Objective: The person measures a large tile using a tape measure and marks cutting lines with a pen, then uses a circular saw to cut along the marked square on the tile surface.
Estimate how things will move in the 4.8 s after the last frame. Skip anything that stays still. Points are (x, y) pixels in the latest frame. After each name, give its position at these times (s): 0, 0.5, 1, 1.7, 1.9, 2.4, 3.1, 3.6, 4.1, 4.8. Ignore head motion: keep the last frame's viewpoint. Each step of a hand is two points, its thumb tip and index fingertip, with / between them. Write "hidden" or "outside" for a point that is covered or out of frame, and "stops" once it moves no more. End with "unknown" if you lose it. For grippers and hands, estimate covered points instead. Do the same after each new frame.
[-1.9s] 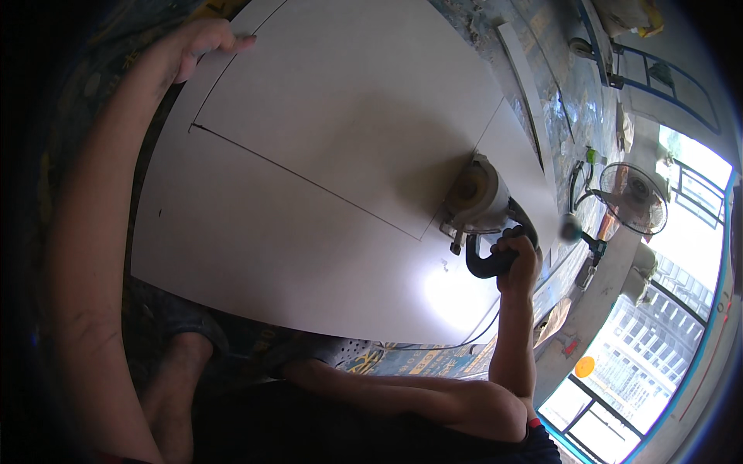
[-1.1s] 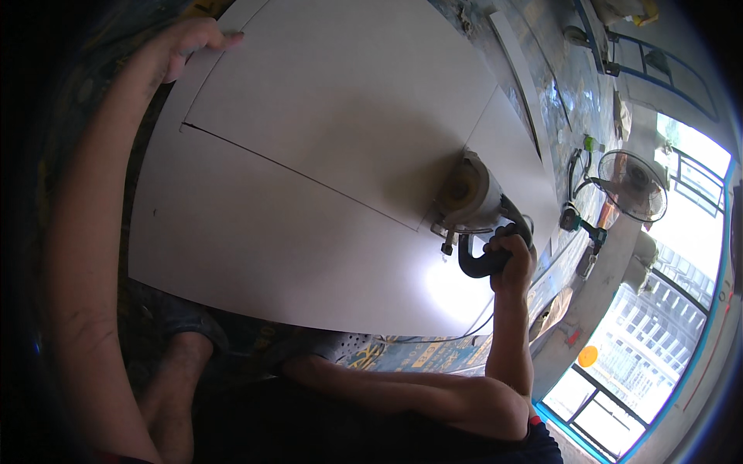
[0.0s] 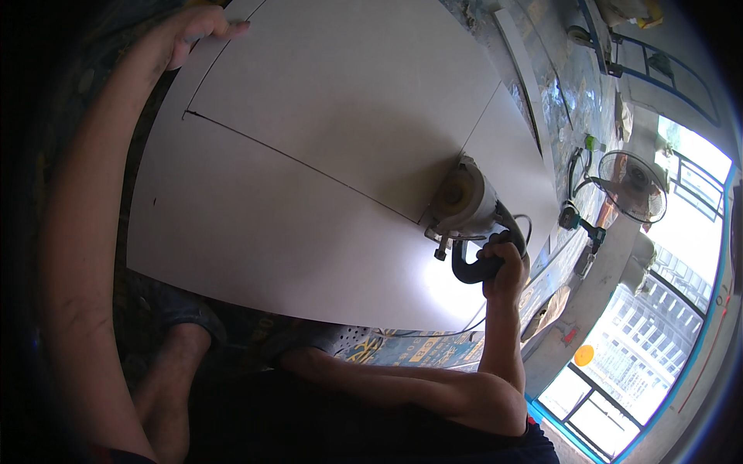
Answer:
handheld circular saw: (469, 209) (468, 212) (469, 214) (465, 215) (463, 215) (465, 217) (502, 237) (544, 198) (509, 156) (383, 27)
left hand: (233, 29)/(214, 50) (236, 20)/(209, 45) (237, 14)/(219, 33) (243, 11)/(217, 35) (236, 11)/(212, 35) outside/(247, 24) (250, 17)/(232, 26) (198, 12)/(179, 29) (115, 125)/(106, 152) (121, 178)/(139, 205)
right hand: (499, 247)/(497, 239) (496, 252)/(495, 242) (497, 255)/(495, 246) (490, 259)/(492, 248) (489, 259)/(488, 248) (490, 261)/(490, 251) (519, 272)/(509, 268) (574, 249)/(570, 234) (557, 168)/(541, 171) (483, 49)/(468, 67)

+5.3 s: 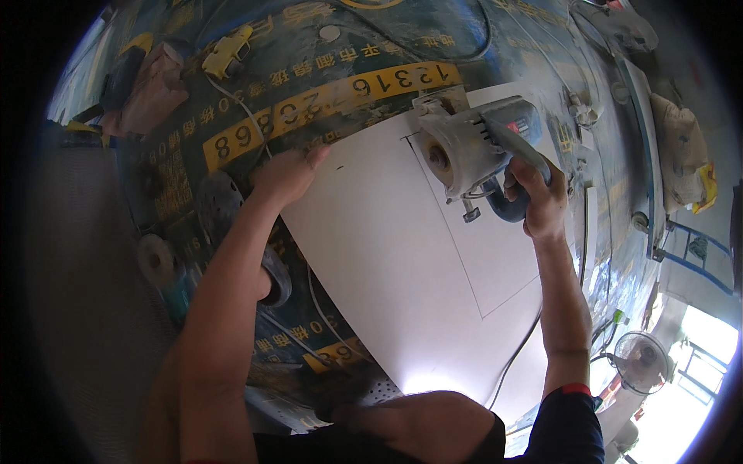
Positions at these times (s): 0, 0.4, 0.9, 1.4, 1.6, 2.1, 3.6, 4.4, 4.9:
handheld circular saw: (478, 148) (468, 147) (464, 146) (463, 148) (461, 148) (460, 148) (456, 147) stops
right hand: (518, 162)/(511, 172) (504, 157)/(499, 169) (501, 156)/(495, 166) (498, 155)/(494, 167) (496, 155)/(492, 166) (497, 155)/(491, 166) (492, 148)/(488, 159) stops

